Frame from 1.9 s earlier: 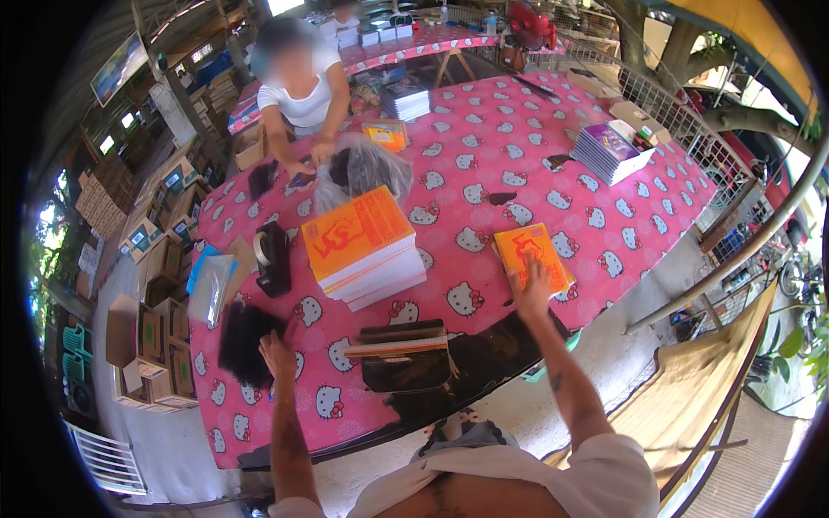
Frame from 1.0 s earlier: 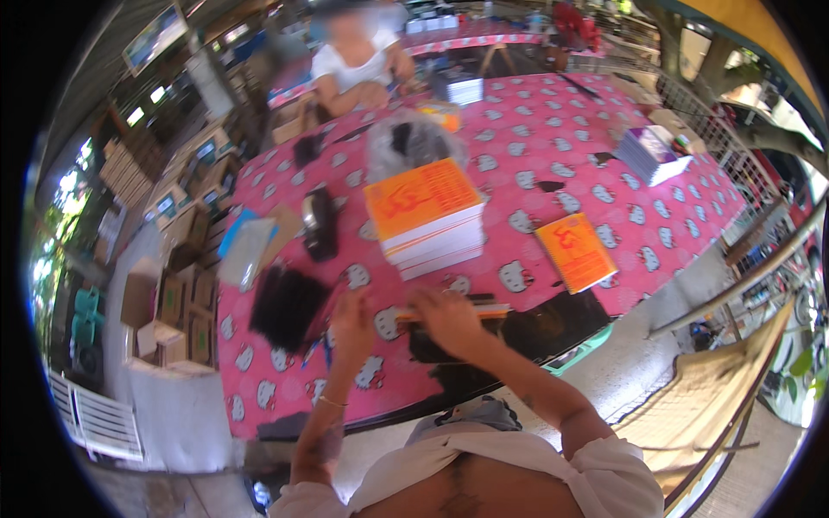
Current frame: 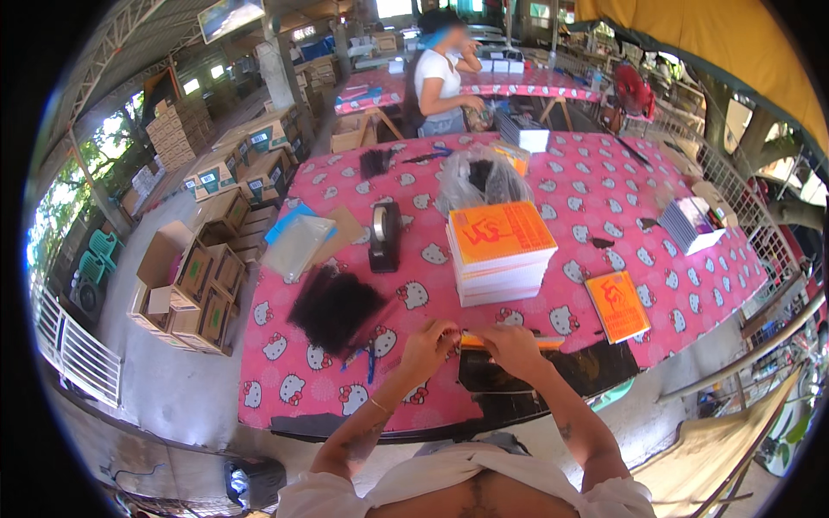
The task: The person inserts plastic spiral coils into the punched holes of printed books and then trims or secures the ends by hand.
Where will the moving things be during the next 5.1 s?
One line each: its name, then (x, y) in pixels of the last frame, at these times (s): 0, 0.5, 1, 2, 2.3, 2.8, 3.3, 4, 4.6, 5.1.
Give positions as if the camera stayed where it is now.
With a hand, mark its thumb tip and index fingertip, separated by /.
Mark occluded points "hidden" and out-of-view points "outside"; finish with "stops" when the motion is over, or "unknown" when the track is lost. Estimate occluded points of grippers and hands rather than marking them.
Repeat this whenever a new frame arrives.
orange gymnastics notebook: (510, 343) (513, 341) (511, 339) (510, 342) (509, 342) (502, 342) (510, 352) (497, 353) stops
thin black spiral coil: (434, 334) (434, 336) (442, 332) (443, 327) (460, 333) (456, 340) (489, 347) (476, 344) (494, 347) (506, 345)
left hand: (455, 334)/(453, 326) (469, 340)/(468, 328) (479, 339)/(474, 328) (498, 360)/(481, 323) (505, 355)/(490, 315) (516, 346)/(499, 309) (524, 383)/(514, 353) (539, 373)/(525, 335) (556, 372)/(542, 332) (559, 366)/(548, 331)
right hand: (485, 340)/(476, 332) (487, 337)/(482, 331) (497, 338)/(493, 333) (503, 338)/(497, 328) (519, 343)/(511, 334) (517, 344)/(511, 328) (550, 351)/(554, 319) (535, 355)/(532, 343) (541, 360)/(534, 344) (544, 357)/(538, 343)

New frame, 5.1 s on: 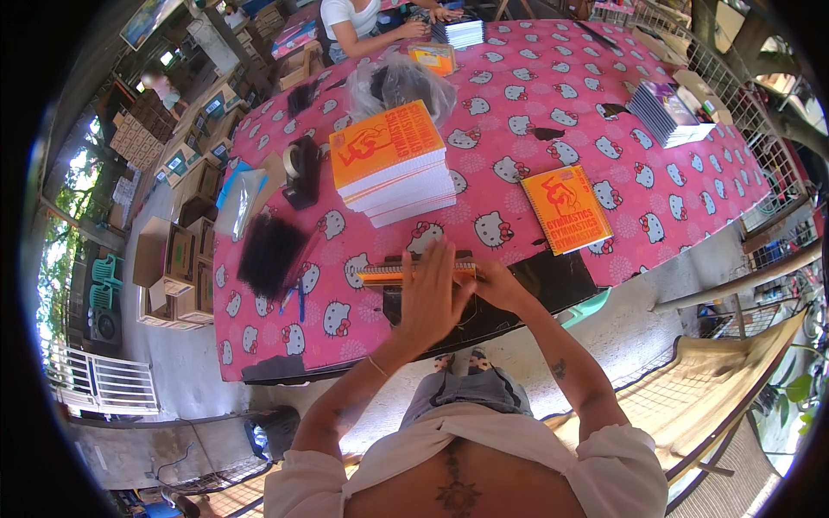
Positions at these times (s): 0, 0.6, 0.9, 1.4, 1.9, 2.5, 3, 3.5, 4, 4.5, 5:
orange gymnastics notebook: (416, 276) (413, 276) (415, 278) (571, 212) (577, 202) stops
thin black spiral coil: (413, 268) (414, 269) (413, 274) (624, 246) (554, 209) stops
thin black spiral coil: hidden hidden hidden hidden hidden hidden (512, 309) (511, 327) (560, 362) (479, 364) (407, 295)
left hand: (471, 291)/(450, 251) (457, 271)/(452, 272) (453, 279)/(452, 269) (467, 374)/(484, 347) (466, 351)/(478, 331) (452, 342)/(465, 321) unknown
right hand: (460, 279)/(452, 263) (471, 278)/(475, 272) (463, 273)/(472, 265) (574, 250)/(599, 228) (559, 325)/(570, 319) (509, 346)/(511, 343) (489, 322)/(500, 316) (499, 332)/(501, 331) (554, 370)/(555, 364) (506, 356)/(505, 350) (452, 290)/(428, 281)

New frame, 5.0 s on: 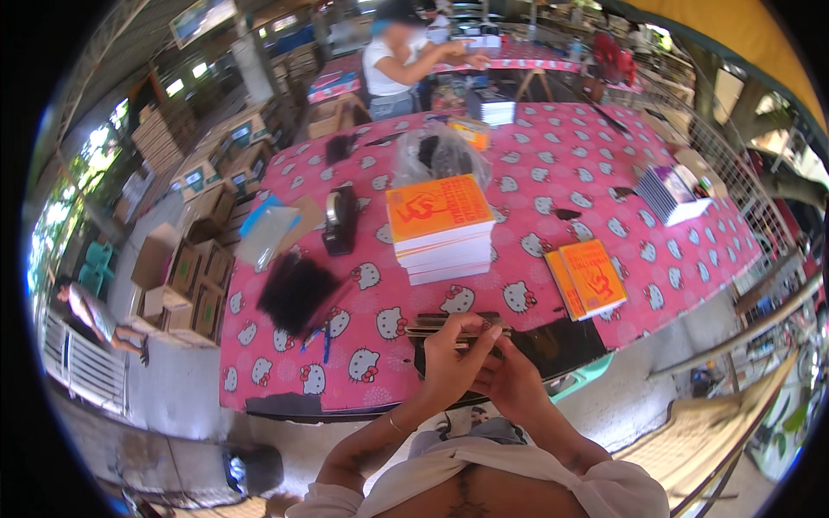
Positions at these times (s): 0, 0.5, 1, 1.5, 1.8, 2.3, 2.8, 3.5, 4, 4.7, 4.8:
orange gymnastics notebook: (438, 207) (438, 207) (462, 216) (486, 320) (460, 330) (467, 321) (467, 324) (468, 323) (468, 321) (472, 323) (464, 329)
thin black spiral coil: (477, 337) (345, 307) (346, 313) (347, 319) (348, 323) (357, 312) (383, 328) (388, 321) (391, 316) (408, 320) (420, 328)
left hand: (491, 331)/(481, 321) (370, 313)/(362, 307) (438, 241)/(446, 221) (460, 317)/(473, 299) (427, 332)/(414, 311) (377, 317)/(372, 303) (408, 330)/(407, 321) (416, 326)/(414, 314) (433, 329)/(422, 305) (454, 363)/(439, 324) (456, 350)/(438, 309)
right hand: (504, 339)/(480, 331) (470, 345)/(462, 326) (507, 292)/(520, 261) (496, 332)/(500, 312) (487, 339)/(499, 305) (428, 332)/(425, 311) (428, 324)/(426, 317) (430, 328)/(430, 322) (449, 323)/(444, 319) (456, 324)/(451, 315) (468, 322)/(462, 314)

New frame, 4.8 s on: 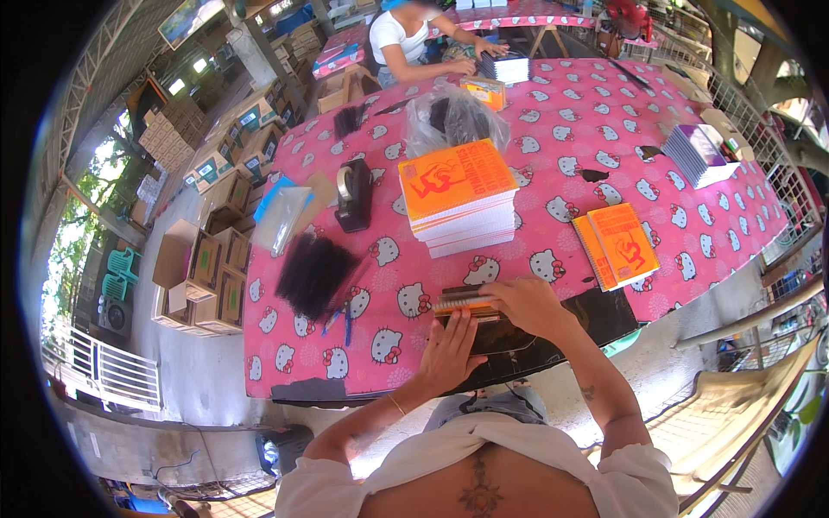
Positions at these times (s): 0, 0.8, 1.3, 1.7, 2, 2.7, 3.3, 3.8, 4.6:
orange gymnastics notebook: (487, 306) (481, 308) (477, 304) (478, 298) (475, 304) (474, 305) (478, 303) (527, 310) (613, 243)
orange gymnastics notebook: (455, 179) (455, 179) (455, 179) (455, 179) (455, 179) (455, 179) (455, 179) (455, 179) (534, 287)
thin black spiral coil: (440, 307) (455, 307) (467, 299) (480, 290) (485, 296) (485, 301) (489, 300) (556, 290) hidden
left hand: (480, 327)/(459, 285) (499, 345)/(483, 304) (506, 337)/(490, 298) (518, 313)/(502, 270) (527, 335)/(519, 291) (526, 303)/(523, 292) (524, 309)/(521, 298) (529, 275)/(545, 260) (494, 285)/(505, 268)
right hand: (492, 298)/(485, 289) (518, 301)/(516, 265) (508, 304)/(506, 294) (515, 306)/(508, 294) (515, 310)/(506, 295) (527, 309)/(522, 293) (535, 308)/(537, 301) (558, 330)/(567, 284) (539, 306)/(545, 288)

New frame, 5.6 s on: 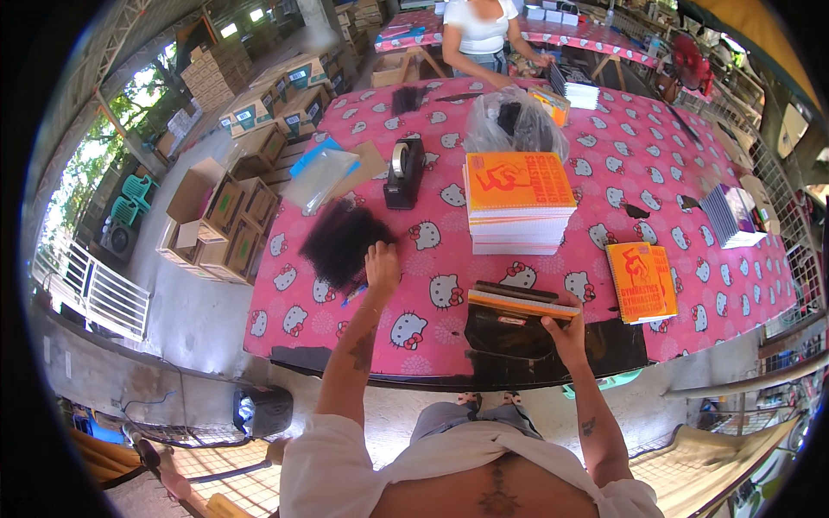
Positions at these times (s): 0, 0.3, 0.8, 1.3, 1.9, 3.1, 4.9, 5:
thin black spiral coil: (386, 253) (392, 251) (389, 250) (433, 288) (441, 295) (448, 282) (457, 273) (459, 273)
left hand: (394, 254)/(393, 243) (400, 258)/(398, 252) (396, 251)/(390, 249) (447, 289)/(448, 280) (460, 299)/(458, 288) (479, 294)/(474, 284) (489, 310)/(489, 281) (495, 314)/(493, 282)
right hand: (541, 319)/(560, 293) (515, 310)/(534, 278) (481, 297)/(479, 287) (483, 296)/(485, 290) (483, 297)/(484, 291) (505, 300)/(499, 290) (507, 309)/(504, 292) (508, 308)/(505, 292)

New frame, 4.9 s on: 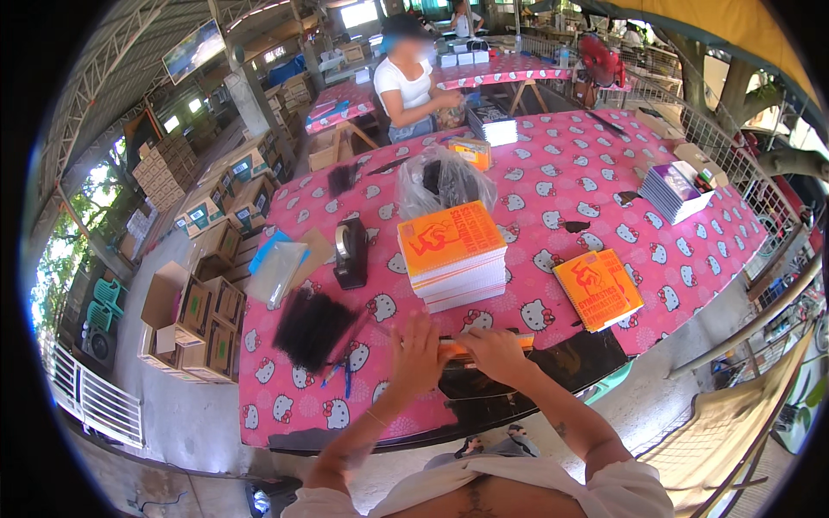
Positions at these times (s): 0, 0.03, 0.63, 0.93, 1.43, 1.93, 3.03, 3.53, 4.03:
thin black spiral coil: (412, 335) (415, 335) (413, 340) (423, 344) (437, 341) (448, 341) (464, 344) (474, 347) (478, 345)
left hand: (452, 360)/(443, 335) (458, 362)/(448, 335) (467, 375)/(449, 337) (474, 384)/(465, 349) (471, 352)/(461, 324) (493, 349)/(467, 314) (524, 353)/(502, 315) (518, 350)/(511, 340) (514, 348)/(510, 340)
right hand: (468, 355)/(460, 341) (469, 354)/(462, 340) (486, 348)/(476, 337) (483, 345)/(474, 333) (499, 349)/(497, 312) (502, 345)/(503, 332) (508, 354)/(500, 340) (530, 339)/(521, 331) (516, 344)/(525, 336)

